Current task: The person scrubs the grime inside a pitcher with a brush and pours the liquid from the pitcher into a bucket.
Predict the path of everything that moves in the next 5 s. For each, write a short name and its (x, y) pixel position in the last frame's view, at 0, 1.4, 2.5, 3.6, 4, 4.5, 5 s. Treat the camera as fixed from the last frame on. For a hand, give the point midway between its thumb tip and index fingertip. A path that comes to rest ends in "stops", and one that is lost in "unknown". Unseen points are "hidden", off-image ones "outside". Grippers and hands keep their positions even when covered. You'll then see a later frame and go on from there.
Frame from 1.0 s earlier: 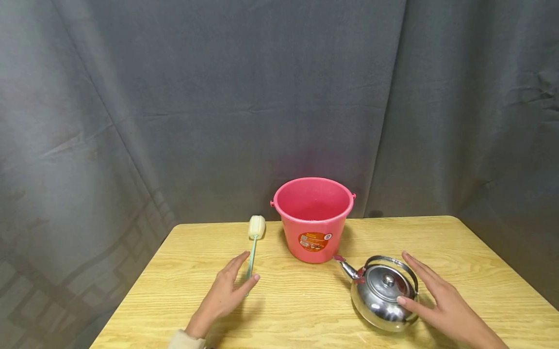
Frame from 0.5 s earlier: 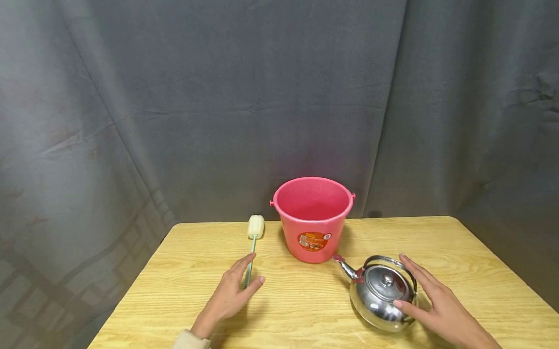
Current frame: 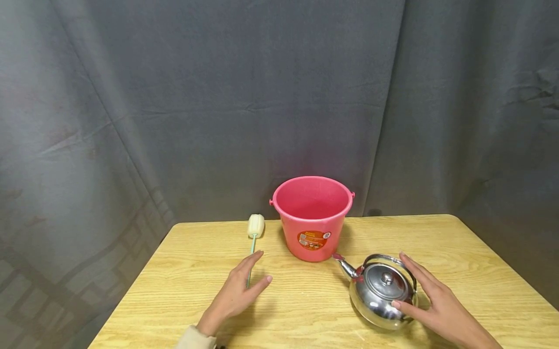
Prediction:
left hand: (269, 267) (286, 264) (299, 269) (318, 272) (322, 273) (331, 275) (338, 277)

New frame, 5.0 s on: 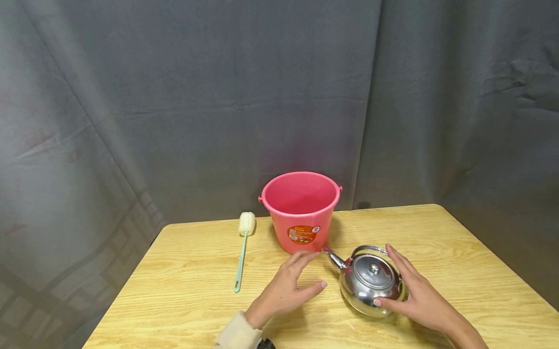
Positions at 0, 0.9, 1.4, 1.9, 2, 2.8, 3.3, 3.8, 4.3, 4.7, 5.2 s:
left hand: (327, 270) (336, 267) (339, 268) (345, 269) (347, 270) (362, 271) (371, 274) (382, 275) (389, 278) stops

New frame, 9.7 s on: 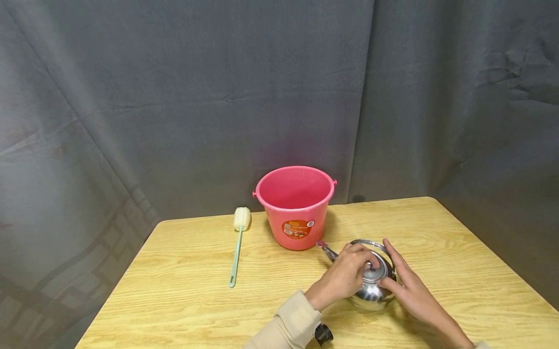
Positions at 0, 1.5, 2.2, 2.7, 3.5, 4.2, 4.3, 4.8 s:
round steel kettle lid: (369, 268) (369, 268) (369, 267) (371, 266) (370, 264) (366, 262) (365, 262) (360, 259)
left hand: (376, 268) (376, 267) (376, 267) (378, 265) (377, 264) (370, 261) (370, 262) (365, 259)

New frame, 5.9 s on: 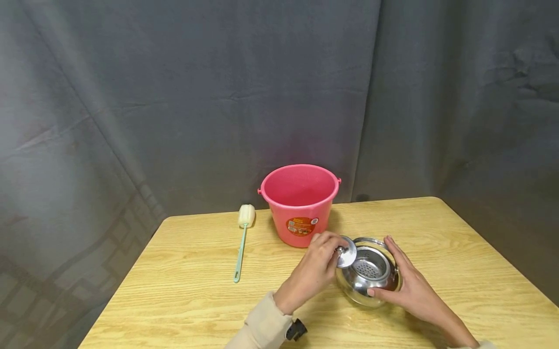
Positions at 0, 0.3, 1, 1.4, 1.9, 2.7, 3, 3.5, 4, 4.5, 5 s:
round steel kettle lid: (343, 252) (331, 252) (302, 258) (292, 259) (280, 262) (278, 270) (277, 273) (276, 274) (276, 275) (276, 275) (277, 280)
left hand: (347, 252) (335, 252) (307, 257) (297, 258) (284, 262) (282, 272) (282, 275) (282, 276) (281, 276) (282, 276) (300, 252)

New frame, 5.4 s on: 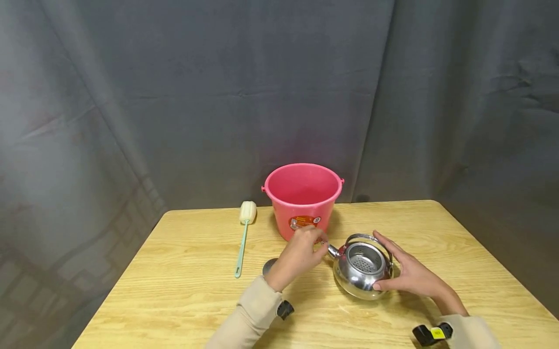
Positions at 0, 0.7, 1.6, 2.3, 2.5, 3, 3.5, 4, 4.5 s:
perforated steel tea strainer: (364, 258) (364, 258) (364, 258) (371, 251) stops
left hand: (331, 246) (361, 249) (378, 266) (375, 272) (374, 273) (372, 273) (373, 272) (373, 269) (378, 268)

